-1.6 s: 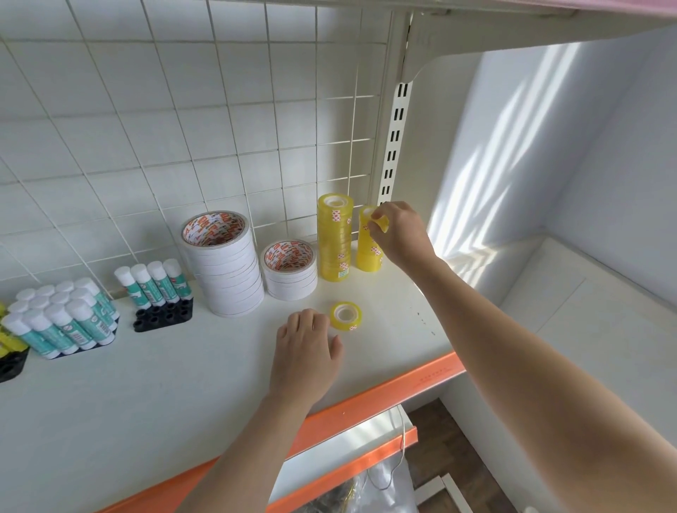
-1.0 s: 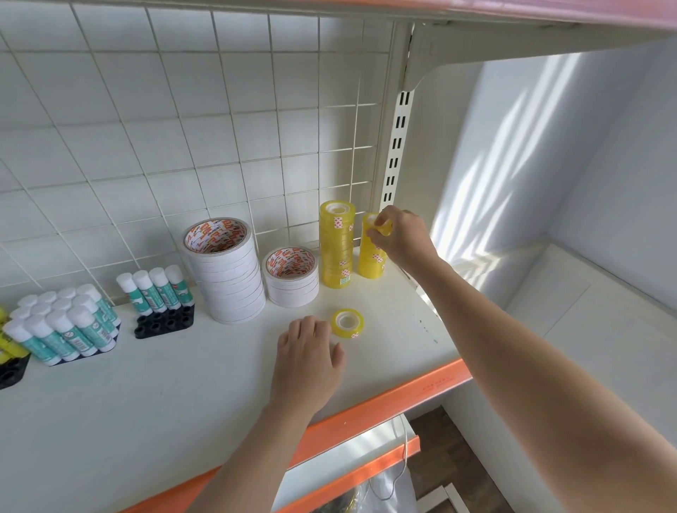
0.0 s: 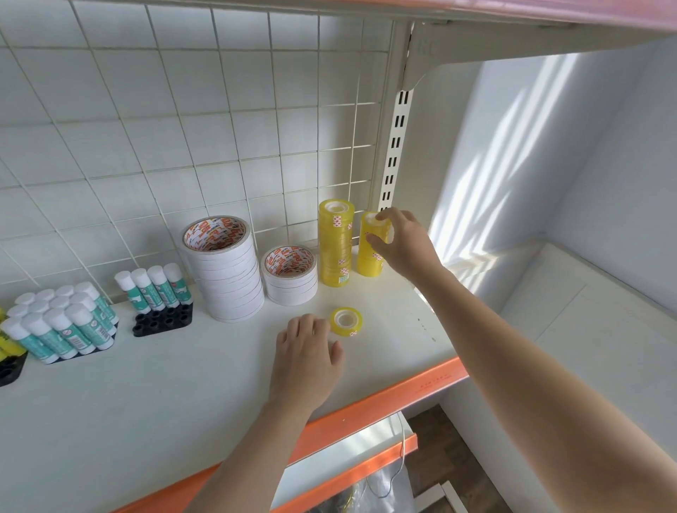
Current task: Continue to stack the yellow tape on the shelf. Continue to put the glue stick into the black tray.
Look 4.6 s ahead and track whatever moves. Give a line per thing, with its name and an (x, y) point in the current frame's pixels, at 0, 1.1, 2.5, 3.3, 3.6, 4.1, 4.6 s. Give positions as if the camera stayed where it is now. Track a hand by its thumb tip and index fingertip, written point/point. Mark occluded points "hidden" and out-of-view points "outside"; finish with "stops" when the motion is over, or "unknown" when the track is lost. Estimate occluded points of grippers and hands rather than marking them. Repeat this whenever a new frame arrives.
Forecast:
small yellow tape roll: (346, 320) (343, 314) (375, 218) stops
left hand: (332, 345)/(324, 341) (330, 347)/(320, 343) (332, 346)/(323, 341) (332, 347)/(324, 342) (333, 341)/(326, 332) (282, 356)/(279, 332) unknown
right hand: (370, 235)/(379, 220) (345, 323)/(347, 309) (373, 229)/(380, 217) (370, 234)/(380, 214) (370, 254)/(381, 225) (325, 312)/(343, 270) unknown

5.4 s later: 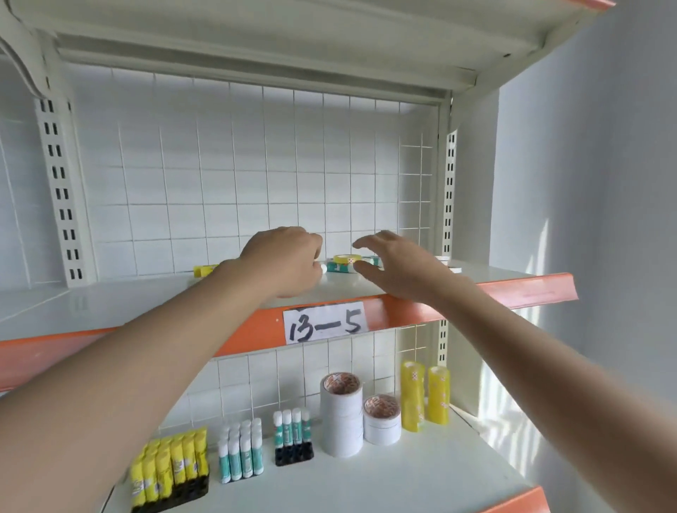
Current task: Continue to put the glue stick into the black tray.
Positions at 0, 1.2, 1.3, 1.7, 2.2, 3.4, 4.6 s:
yellow tape roll: (346, 259) (355, 264) (355, 264) (355, 246) (342, 274) (350, 500) (325, 499)
green and white glue stick: (322, 268) (326, 263) (321, 256) (311, 236) (270, 308) (292, 506) (291, 496)
left hand: (314, 255)/(311, 254) (329, 261)/(331, 264) (329, 248)/(329, 247) (321, 213)/(315, 219) (279, 274)/(280, 262) (294, 494)/(294, 482) outside
right hand: (355, 261)/(353, 242) (362, 270)/(354, 260) (360, 268)/(357, 263) (354, 253)/(359, 246) (340, 292)/(346, 280) outside/(354, 504) (288, 507)/(289, 472)

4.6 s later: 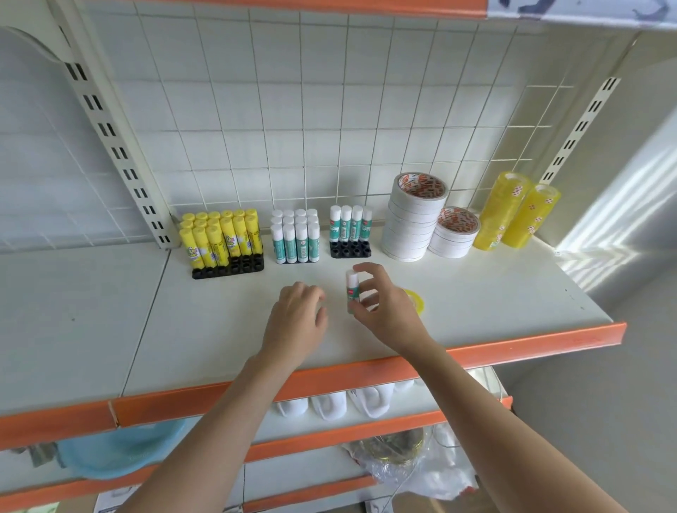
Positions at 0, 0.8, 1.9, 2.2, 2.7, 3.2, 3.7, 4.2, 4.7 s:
yellow tape roll: (410, 304) (410, 304) (399, 303) (396, 303) (387, 305) (368, 273) (454, 271) (560, 244) (577, 187)
green and white glue stick: (353, 291) (342, 229) (335, 232) stops
left hand: (318, 307)/(317, 302) (318, 311)/(319, 306) (314, 317)/(315, 313) (310, 324)/(310, 317) (310, 323)/(312, 316) (308, 330)/(311, 320) (373, 320)/(376, 316) (482, 298)/(482, 292) (472, 318)/(479, 310)
right hand: (350, 300)/(353, 270) (346, 234)/(348, 220) (363, 261)/(350, 240) (395, 306)/(393, 294) (386, 318)/(392, 308) (367, 289)/(372, 281) (446, 285)/(451, 277) (541, 259)/(548, 252) (563, 195)/(566, 191)

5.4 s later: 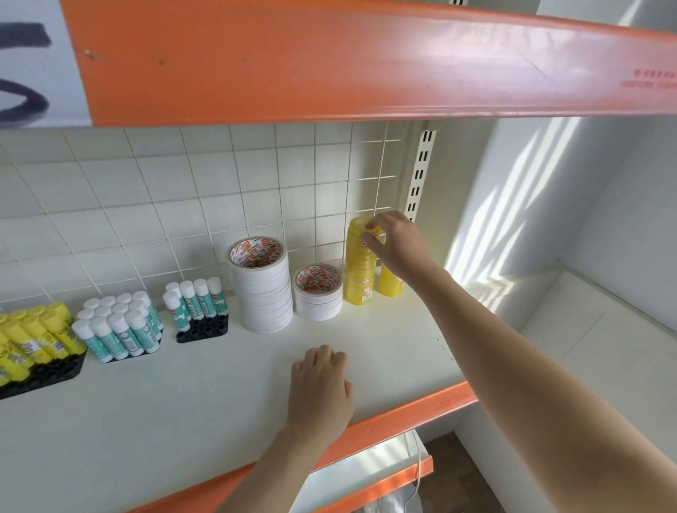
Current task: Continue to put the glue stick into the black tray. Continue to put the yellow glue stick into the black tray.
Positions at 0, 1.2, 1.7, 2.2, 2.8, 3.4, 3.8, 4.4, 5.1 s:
left hand: (338, 388)/(341, 379) (338, 386)/(340, 379) (337, 388)/(341, 381) (337, 373)/(335, 371) outside unknown
right hand: (364, 236)/(368, 229) (360, 240)/(368, 231) (358, 244)/(369, 230) (361, 260)/(367, 235) outside/(23, 357) unknown

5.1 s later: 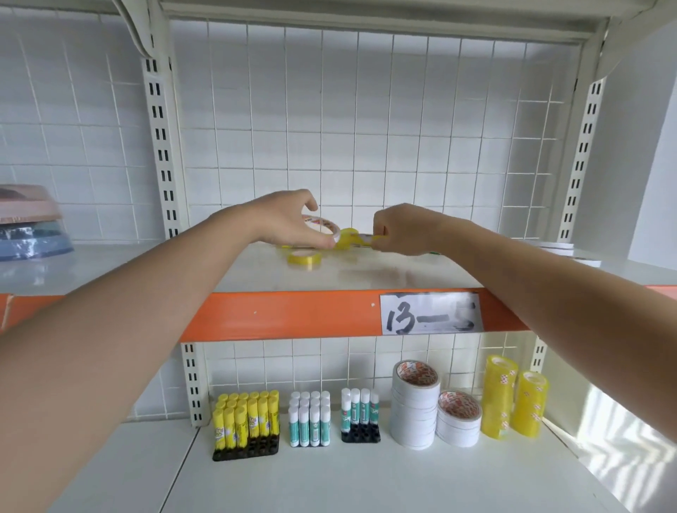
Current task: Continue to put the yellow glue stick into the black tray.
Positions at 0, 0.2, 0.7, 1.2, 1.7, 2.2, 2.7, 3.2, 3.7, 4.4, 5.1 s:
white tape roll: (315, 231) (307, 201) (244, 290) outside (410, 511) (461, 488) (473, 484) (471, 485) (476, 444) (459, 402) (459, 402)
yellow glue stick: (362, 240) (368, 228) (353, 288) outside (473, 506) (531, 466) (531, 465) (533, 456) stops
left hand: (339, 243)/(316, 209) (333, 219)/(306, 184) (279, 345)/(244, 252) outside/(291, 504) outside/(405, 496) outside/(455, 473) (494, 510)/(467, 466) (493, 511)/(475, 459) (437, 499)/(429, 491) (433, 509)/(431, 500) (436, 504)/(433, 500)
right hand: (370, 238)/(387, 238) (368, 220)/(373, 219) (369, 287)/(375, 266) outside/(404, 495) (477, 498)/(485, 489) (528, 464)/(528, 451) (526, 459)/(525, 444) outside/(488, 501) (487, 465)/(495, 471) (466, 410)/(469, 411) (461, 414)/(463, 411)

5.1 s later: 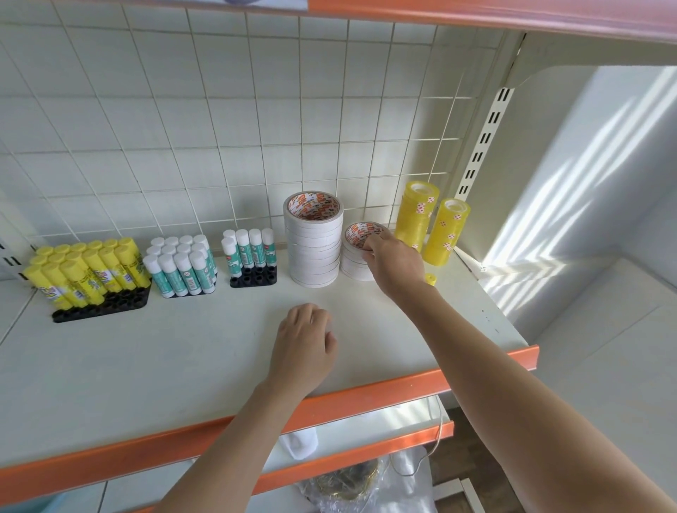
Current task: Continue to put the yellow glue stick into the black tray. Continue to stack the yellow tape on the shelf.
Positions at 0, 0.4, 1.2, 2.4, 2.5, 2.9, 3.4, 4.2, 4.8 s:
yellow glue stick: (429, 281) (429, 281) (425, 295) (108, 295) (105, 285) (119, 275) (126, 274) stops
left hand: (325, 335)/(324, 331) (324, 334)/(323, 332) (318, 341)/(319, 334) (40, 382)/(47, 387) (38, 388)/(45, 392) (57, 405)/(49, 403) (56, 406)/(43, 404) (40, 397)/(52, 388) outside
right hand: (367, 248)/(371, 245) (370, 250)/(371, 241) (420, 292)/(426, 278) (92, 291)/(96, 275) (88, 284)/(96, 269) (89, 279)/(93, 262) (111, 282)/(92, 258) (102, 306)/(104, 284) outside/(21, 176)

